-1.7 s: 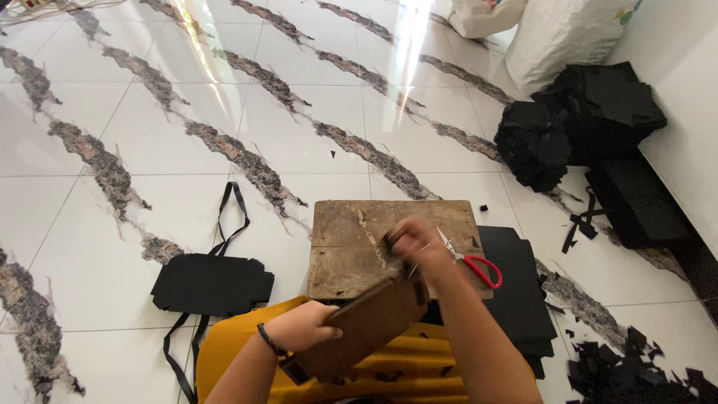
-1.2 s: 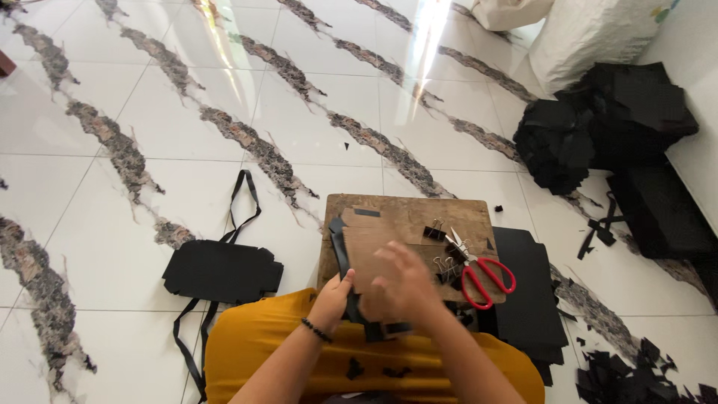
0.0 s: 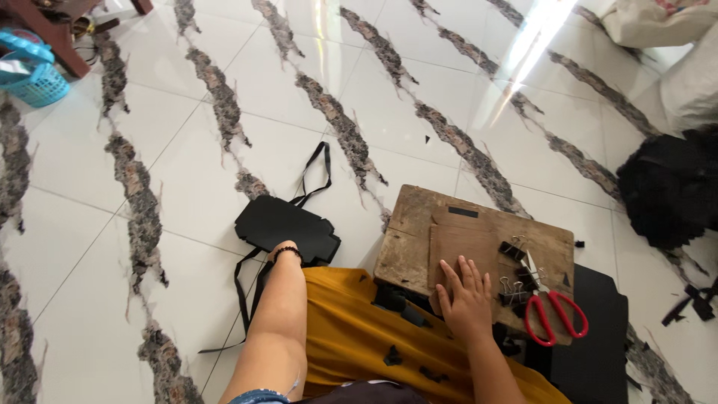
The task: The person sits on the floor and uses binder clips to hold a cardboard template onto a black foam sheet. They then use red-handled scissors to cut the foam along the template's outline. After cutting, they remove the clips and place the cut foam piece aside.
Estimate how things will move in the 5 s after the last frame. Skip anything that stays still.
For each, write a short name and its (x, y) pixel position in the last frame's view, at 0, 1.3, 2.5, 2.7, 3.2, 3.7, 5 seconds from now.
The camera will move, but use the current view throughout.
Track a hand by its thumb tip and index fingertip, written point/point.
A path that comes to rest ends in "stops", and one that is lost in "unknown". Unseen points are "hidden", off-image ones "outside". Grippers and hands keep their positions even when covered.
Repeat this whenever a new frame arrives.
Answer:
black foam piece with notched corners: (287, 230) (305, 230) stops
rectangular black foam sheets: hidden (594, 319) (600, 320) (600, 319) (609, 318) (485, 255) (464, 250)
left hand: (283, 235)/(274, 249) (406, 240)/(412, 218) (443, 257)/(446, 232) (443, 257)/(446, 232) (444, 255)/(448, 231) (413, 235)/(425, 233) (406, 243)/(404, 229)
right hand: (439, 286)/(444, 262) (576, 337)/(579, 338) (579, 340)/(580, 342) (583, 340)/(585, 343) (613, 343)/(621, 331) (480, 317)/(471, 295) (527, 276)/(533, 271)

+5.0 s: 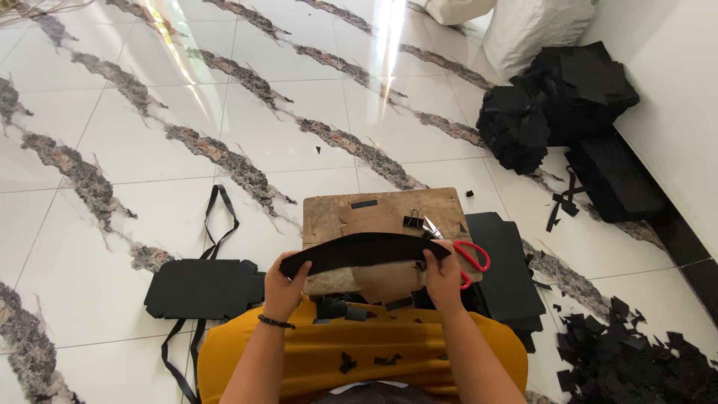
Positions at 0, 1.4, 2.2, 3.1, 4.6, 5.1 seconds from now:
brown cardboard template: (379, 241) (379, 241) (379, 241) (379, 241) (385, 252) (402, 239)
rectangular black foam sheets: (365, 249) (356, 242) (368, 230) (384, 218) (337, 266) (347, 256)
left hand: (311, 264)/(306, 251) (311, 264)/(305, 251) (352, 247)/(351, 246) (351, 243)/(345, 234) (317, 280)/(300, 261) (326, 268)/(309, 249)
right hand: (423, 251)/(426, 245) (416, 251)/(430, 237) (392, 245)/(389, 240) (397, 240)/(409, 218) (384, 259)/(412, 226) (417, 218)/(422, 216)

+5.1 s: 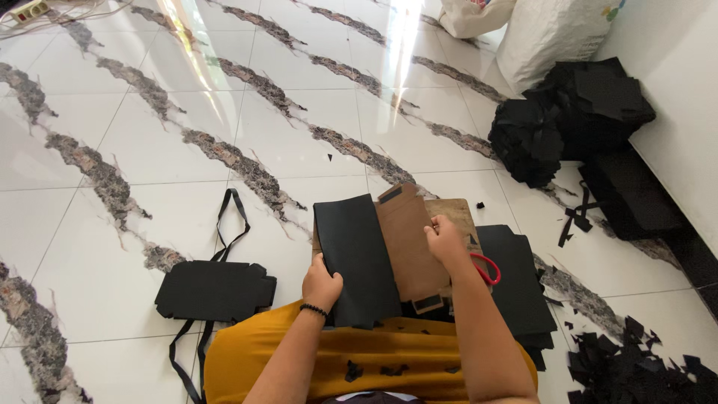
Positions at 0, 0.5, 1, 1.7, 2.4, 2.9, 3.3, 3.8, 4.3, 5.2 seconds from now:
brown cardboard template: (411, 247) (428, 243) (420, 240) (419, 235) (373, 243) (380, 250) (373, 252) stops
rectangular black foam sheets: (357, 260) (379, 254) (378, 255) (378, 254) (340, 213) stops
left hand: (334, 273)/(318, 254) (357, 267)/(341, 249) (350, 263)/(340, 249) (351, 256)/(339, 241) (347, 266)/(359, 265) (349, 289)/(345, 273) stops
right hand: (427, 226)/(431, 225) (440, 228)/(446, 224) (431, 224)/(437, 219) (431, 223)/(437, 218) (412, 258)/(422, 247) (415, 257)/(417, 251) (408, 258)/(409, 254) (406, 267)/(413, 254) (404, 273)/(411, 258) (407, 277)/(410, 260)

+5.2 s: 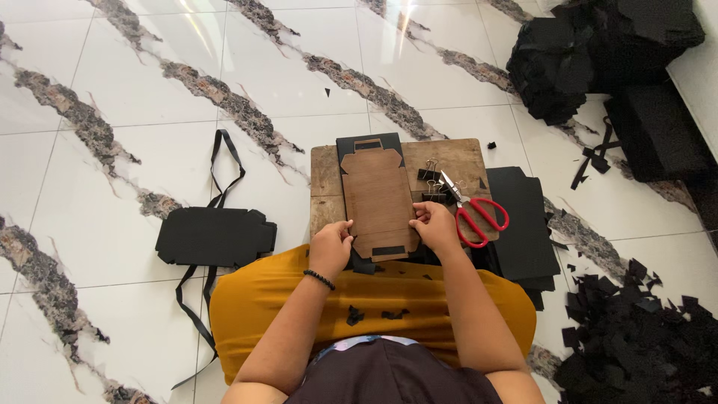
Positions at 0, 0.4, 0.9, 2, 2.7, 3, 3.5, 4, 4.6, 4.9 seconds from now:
brown cardboard template: (377, 201) (378, 201) (378, 202) (377, 202) (377, 202) (378, 201) (373, 203) (374, 198) (375, 209) (374, 239)
rectangular black foam sheets: (342, 155) (342, 155) (342, 155) (342, 155) (342, 155) (341, 150) (341, 150) (341, 150) (341, 156) (347, 176)
black binder clip: (432, 195) (432, 195) hidden (427, 198) (395, 279) (390, 267) (385, 259) (385, 259) (387, 265) (375, 299)
black binder clip: (447, 194) (447, 194) (447, 194) (447, 194) (447, 194) (447, 194) (447, 194) (389, 244) (423, 251) (420, 255)
left hand: (351, 238)/(350, 222) (351, 238)/(350, 222) (343, 215)/(339, 199) (371, 246)/(369, 227) (373, 264)/(375, 266) (370, 259)/(372, 259) (352, 261)/(346, 260) (377, 271)/(369, 254) (361, 258)/(362, 258) (352, 290)/(352, 284)
right hand: (411, 223)/(415, 206) (411, 222)/(415, 205) (415, 203)/(413, 191) (436, 193)/(435, 187) (398, 291)/(393, 288) (394, 279)/(390, 279) (444, 225)/(445, 224) (405, 244)/(404, 241) (442, 249)/(437, 246) (440, 252)/(436, 256)

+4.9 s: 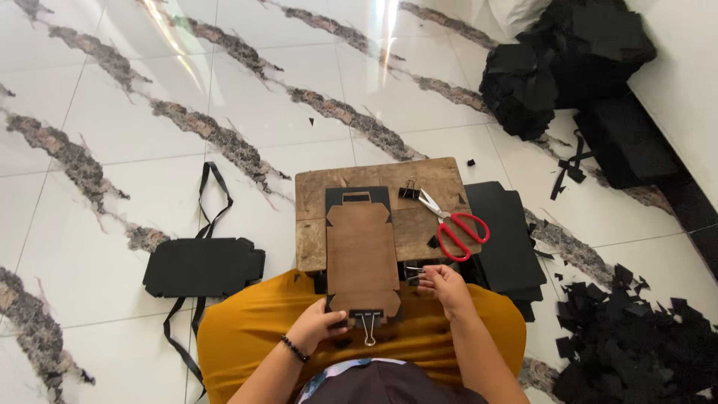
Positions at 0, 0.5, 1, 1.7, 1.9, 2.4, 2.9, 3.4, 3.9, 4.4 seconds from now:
brown cardboard template: (362, 258) (365, 272) (343, 264) (347, 244) (347, 244) (351, 242) (354, 241) (344, 240) stops
rectangular black foam sheets: (332, 199) (331, 212) (281, 239) (291, 288) (291, 288) (296, 288) (297, 289) (293, 287) stops
red-handled scissors: (452, 223) (452, 223) (452, 223) (452, 223) (452, 223) (452, 223) (452, 223) (444, 239) (412, 309) (408, 303)
black binder clip: (367, 319) (376, 334) (396, 297) (407, 219) (407, 219) (410, 216) (410, 217) (404, 221) (400, 211) (399, 213)
black binder clip: (408, 272) (399, 271) (364, 234) (347, 209) (347, 209) (350, 207) (351, 207) (345, 207) (340, 204) (339, 207)
black binder clip: (408, 193) (408, 193) (408, 193) (387, 239) (378, 281) (380, 279) (372, 271) (363, 267) stops
left hand: (343, 311)/(343, 305) (353, 331)/(353, 314) (314, 275)/(324, 268) (367, 274)/(380, 276) (374, 282)/(379, 283) (349, 275)/(353, 275) (353, 274)/(359, 275) (353, 259)/(365, 257) (364, 255)/(375, 249) (363, 260)/(376, 253)
right hand: (428, 267)/(424, 271) (410, 270)/(403, 278) (410, 215)/(406, 221) (403, 248)/(405, 244) (390, 289)/(391, 276) (386, 292)/(383, 290) (420, 263)/(416, 257) (447, 260)/(456, 243) (403, 313)/(403, 318) (399, 306)/(402, 314)

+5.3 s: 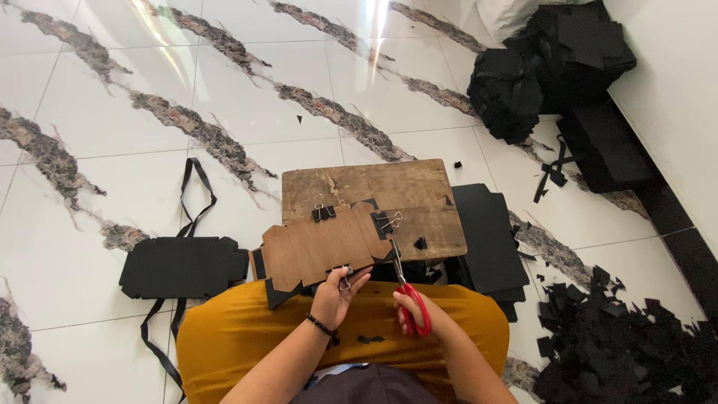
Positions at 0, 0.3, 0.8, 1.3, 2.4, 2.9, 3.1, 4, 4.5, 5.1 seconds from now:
brown cardboard template: (324, 247) (324, 248) (356, 216) (355, 213) (356, 213) (357, 213) (357, 217) (371, 218) (365, 218) (361, 223)
rectangular black foam sheets: (275, 297) (276, 298) (300, 182) (299, 178) (302, 176) (304, 176) (304, 178) (306, 198) (299, 203) (295, 209)
red-handled scissors: (407, 294) (408, 296) (418, 323) (407, 318) (399, 303) (400, 298) (410, 313) (405, 315) stops
black binder clip: (384, 222) (384, 224) (393, 263) (391, 258) (388, 262) (387, 267) (389, 267) (422, 253) (417, 252) (416, 257)
black binder clip: (323, 212) (323, 213) (383, 200) (383, 198) (384, 201) (386, 205) (386, 205) (394, 198) (388, 200) (384, 203)
black binder clip: (340, 275) (340, 275) (331, 230) (328, 227) (327, 226) (329, 229) (329, 230) (352, 240) (348, 243) (346, 249)
left hand: (344, 267)/(357, 266) (343, 268)/(355, 266) (328, 216)/(317, 226) (368, 271)/(368, 276) (352, 274)/(355, 277) (346, 276)/(344, 279) (344, 262)/(350, 265) (379, 264)/(379, 270) (376, 267)/(377, 271) (374, 267)/(378, 272)
right hand: (397, 293)/(397, 307) (397, 297)/(400, 306) (407, 328)/(417, 341) (397, 324)/(404, 331) (391, 314)/(396, 312) (392, 310)/(400, 312) (400, 322)/(409, 330) (394, 318)/(397, 323) (394, 321)/(401, 328) (390, 321)/(394, 327)

